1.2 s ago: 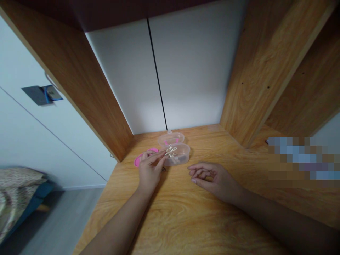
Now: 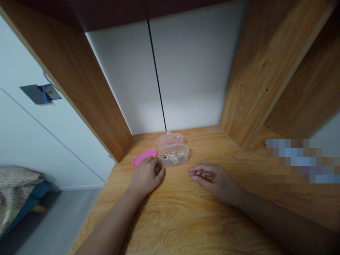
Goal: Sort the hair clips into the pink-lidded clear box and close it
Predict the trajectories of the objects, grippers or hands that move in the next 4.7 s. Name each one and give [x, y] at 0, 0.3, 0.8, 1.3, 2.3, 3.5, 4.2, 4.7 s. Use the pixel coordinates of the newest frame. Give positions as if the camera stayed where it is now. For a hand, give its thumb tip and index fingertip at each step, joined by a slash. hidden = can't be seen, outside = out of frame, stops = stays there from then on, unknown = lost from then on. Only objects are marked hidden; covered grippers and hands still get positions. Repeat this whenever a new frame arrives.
pink oval lid: [144, 157] [144, 157] [144, 157] [144, 157] [152, 144] [177, 152] [184, 159] [185, 162]
clear plastic box with hinged cover: [173, 155] [173, 155] [173, 155] [173, 155] [173, 155] [173, 155] [184, 166] [185, 167]
left hand: [163, 169]/[161, 169] [159, 176]/[158, 177] unknown
right hand: [192, 178]/[188, 175] [192, 178]/[189, 176] [193, 176]/[190, 176] [193, 176]/[190, 176] [196, 170]/[193, 171] [195, 170]/[191, 171] [197, 167]/[191, 166] [198, 168]/[190, 167]

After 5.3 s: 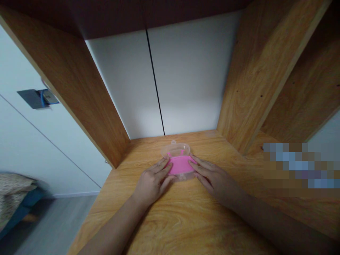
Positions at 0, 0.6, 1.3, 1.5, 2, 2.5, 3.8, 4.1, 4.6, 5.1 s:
left hand: [172, 177]/[174, 164] [171, 176]/[172, 159] [153, 183]/[150, 182] [154, 185]/[154, 186] [156, 188]/[158, 180] [157, 188]/[157, 188] [154, 178]/[156, 179] [158, 196]/[155, 190] [154, 195]/[157, 186] [154, 190]/[152, 188]
right hand: [198, 174]/[188, 162] [198, 180]/[188, 158] [201, 174]/[193, 154] [200, 174]/[193, 154] [200, 174]/[193, 155] stops

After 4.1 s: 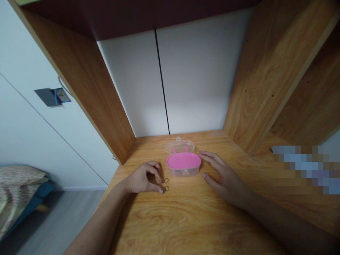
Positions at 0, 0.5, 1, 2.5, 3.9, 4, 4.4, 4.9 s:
pair of small black hair elastics: [167, 185] [167, 185] [167, 185] [167, 184] [161, 162] [163, 159] [195, 188] [197, 187]
left hand: [165, 193]/[162, 187] [160, 192]/[163, 183] [161, 187]/[159, 185] [167, 183]/[166, 180] [159, 159]/[158, 163] [160, 158]/[159, 162] [194, 194]/[193, 194] [195, 195]/[197, 191]
right hand: [206, 173]/[198, 156] [206, 173]/[199, 156] [206, 173]/[198, 156] [206, 173]/[198, 156] [210, 170]/[203, 156] [211, 172]/[203, 160] [200, 193]/[195, 189] [200, 191]/[197, 186]

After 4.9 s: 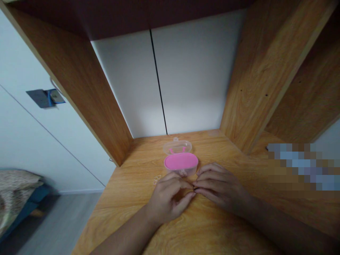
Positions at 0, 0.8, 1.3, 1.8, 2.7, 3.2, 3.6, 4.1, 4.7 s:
pair of small black hair elastics: [194, 188] [193, 189] [193, 189] [193, 190] [192, 194] [192, 193] [192, 190] stops
left hand: [192, 195]/[194, 191] [191, 196]/[196, 190] [189, 194]/[195, 190] [189, 196]/[195, 191] [190, 200]/[189, 201] [190, 198]/[191, 199] [189, 195]/[194, 191] stops
right hand: [197, 191]/[194, 186] [197, 192]/[193, 188] [196, 191]/[192, 188] [196, 194]/[192, 188] [196, 196]/[192, 197] [195, 197]/[191, 196] [196, 193]/[192, 190] stops

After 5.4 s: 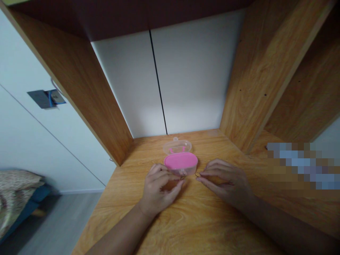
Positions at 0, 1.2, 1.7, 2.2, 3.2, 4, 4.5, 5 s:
pair of small black hair elastics: [190, 176] [191, 186] [187, 179] [168, 160] [167, 163] [167, 162] [171, 164] [175, 166]
left hand: [182, 182]/[183, 181] [189, 191]/[191, 187] [183, 183]/[187, 180] [168, 161]/[167, 160] [169, 168]/[171, 158] [168, 169]/[170, 159] [172, 172]/[176, 163] [175, 178]/[181, 166]
right hand: [200, 177]/[201, 177] [196, 189]/[190, 184] [197, 182]/[189, 172] [197, 177]/[189, 162] stops

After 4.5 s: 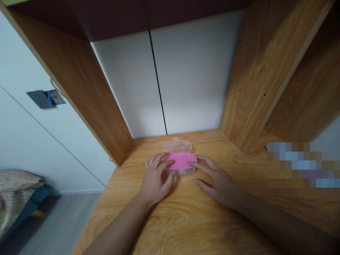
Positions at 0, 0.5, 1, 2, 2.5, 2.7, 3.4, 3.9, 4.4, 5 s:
pair of small black hair elastics: [171, 164] [175, 166] [175, 167] [175, 170] [171, 169] [169, 167] stops
small pale orange hair elastics: hidden hidden hidden hidden hidden hidden [158, 177] [159, 176] [160, 175] [168, 171]
left hand: [172, 172]/[176, 163] [175, 178]/[181, 166] [174, 176]/[181, 170] [175, 173]/[178, 167] [173, 174]/[174, 170] [172, 173]/[171, 170] [157, 179]/[155, 177] [159, 176]/[157, 178] [159, 176]/[159, 178] [165, 173]/[168, 172]
right hand: [199, 179]/[189, 161] [198, 179]/[189, 162] [198, 179]/[190, 161] [197, 180]/[189, 162] [198, 180]/[188, 162] [198, 180]/[188, 162] [200, 178]/[190, 159] [201, 176]/[192, 158] [201, 176]/[192, 159] [199, 179]/[194, 176]

